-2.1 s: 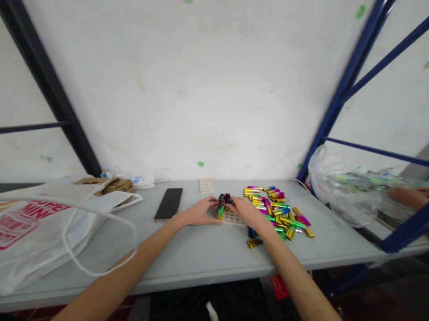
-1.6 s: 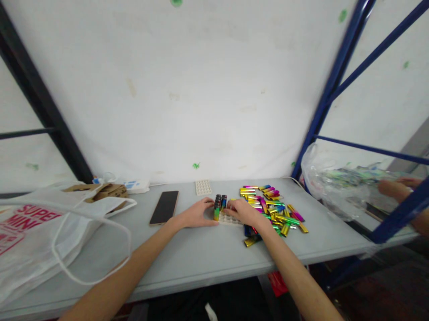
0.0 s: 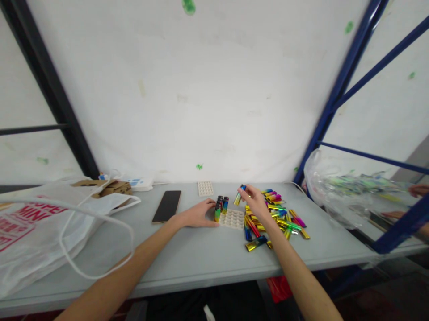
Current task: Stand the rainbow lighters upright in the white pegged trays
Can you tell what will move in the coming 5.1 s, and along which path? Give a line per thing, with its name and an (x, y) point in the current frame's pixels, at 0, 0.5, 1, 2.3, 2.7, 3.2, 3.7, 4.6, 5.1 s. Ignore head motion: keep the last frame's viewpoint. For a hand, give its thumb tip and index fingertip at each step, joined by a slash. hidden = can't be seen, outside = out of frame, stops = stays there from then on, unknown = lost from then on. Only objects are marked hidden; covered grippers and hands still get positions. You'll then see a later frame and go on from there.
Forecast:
blue and gold lighter: (240, 194) (248, 193) (249, 195) (226, 205) (226, 207) stops
magenta and gold lighter: hidden hidden hidden hidden hidden (249, 191) (252, 191) (244, 200) (243, 201)
right hand: (239, 190)/(242, 196) (242, 188)/(247, 199) (241, 191)/(246, 202) (225, 209)/(228, 211) (225, 213)/(230, 214) (254, 190)/(248, 188) (250, 189)/(253, 192) (241, 193)/(246, 205) (240, 191)/(243, 205)

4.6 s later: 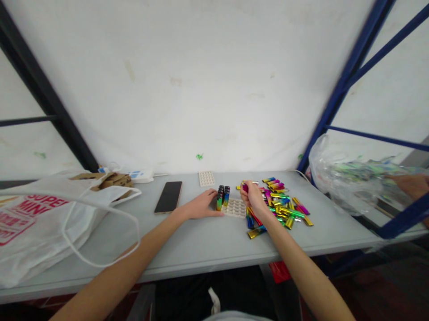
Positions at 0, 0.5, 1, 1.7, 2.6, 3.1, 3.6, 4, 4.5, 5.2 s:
magenta and gold lighter: (245, 189) (244, 190) (230, 194) (227, 200) stops
blue and gold lighter: hidden hidden hidden hidden (269, 181) (264, 171) (252, 180) (248, 188) (241, 194) (231, 203)
right hand: (242, 182)/(247, 194) (241, 180)/(244, 194) (228, 195)/(229, 195) (225, 203)/(228, 204) (270, 182)/(265, 180) (263, 166)/(262, 174) (246, 177)/(245, 184) (244, 178)/(249, 193) unknown

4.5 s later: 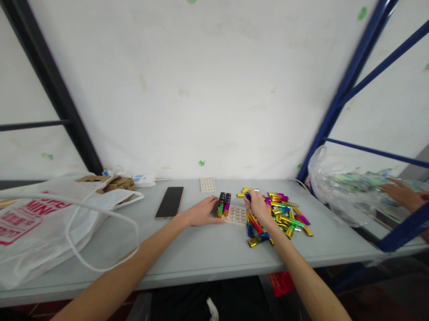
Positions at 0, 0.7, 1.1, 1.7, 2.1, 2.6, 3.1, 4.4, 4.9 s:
blue and gold lighter: (242, 202) (232, 211) (226, 211) stops
gold lighter: hidden hidden hidden (257, 191) (253, 190) (253, 198) (241, 193) (241, 192) (234, 202)

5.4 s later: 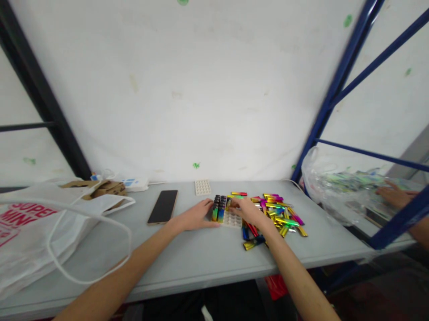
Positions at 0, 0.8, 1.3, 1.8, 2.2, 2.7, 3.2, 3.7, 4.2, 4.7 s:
red and gold lighter: (239, 193) (246, 187) (253, 190) (252, 194) (248, 196) (238, 202) (229, 207) stops
green and gold lighter: (235, 198) (235, 198) (235, 198) (235, 198) (235, 198) (235, 198) (235, 198) (235, 198) (241, 187) (250, 190)
right hand: (230, 210)/(228, 209) (245, 189)/(246, 188) (252, 183)/(250, 183) (246, 190)/(251, 200) (241, 192)/(246, 201) (232, 200)/(237, 204) (229, 208)/(230, 208) (238, 197)/(237, 195) (240, 186)/(242, 185) (244, 185)/(243, 191)

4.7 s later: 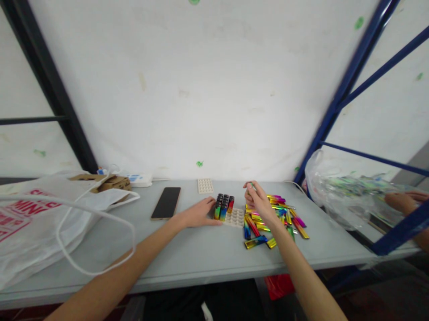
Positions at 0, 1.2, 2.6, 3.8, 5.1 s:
green and gold lighter: (253, 189) (245, 179) (231, 207) stops
magenta and gold lighter: hidden hidden hidden (277, 200) (252, 194)
right hand: (247, 184)/(246, 190) (236, 176)/(242, 187) (230, 208)/(238, 215) (279, 201)/(274, 199) (250, 184)/(252, 199)

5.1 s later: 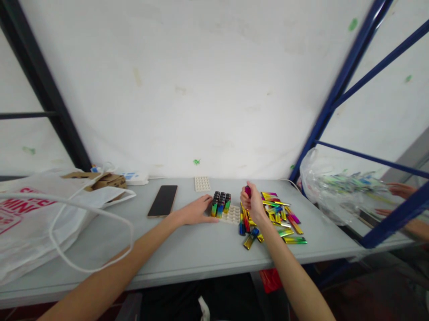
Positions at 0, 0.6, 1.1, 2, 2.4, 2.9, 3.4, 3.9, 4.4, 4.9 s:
magenta and gold lighter: (248, 192) (243, 195) (235, 192) (228, 207) stops
green and gold lighter: hidden hidden hidden hidden hidden hidden hidden (267, 196) (258, 192) (253, 189)
right hand: (246, 182)/(248, 196) (241, 186)/(244, 200) (234, 189)/(232, 192) (228, 207)/(230, 210) (225, 209)/(229, 212) (245, 192)/(246, 195) (265, 201)/(264, 201) (265, 197)/(265, 197) (256, 179)/(255, 188) (246, 183)/(251, 195)

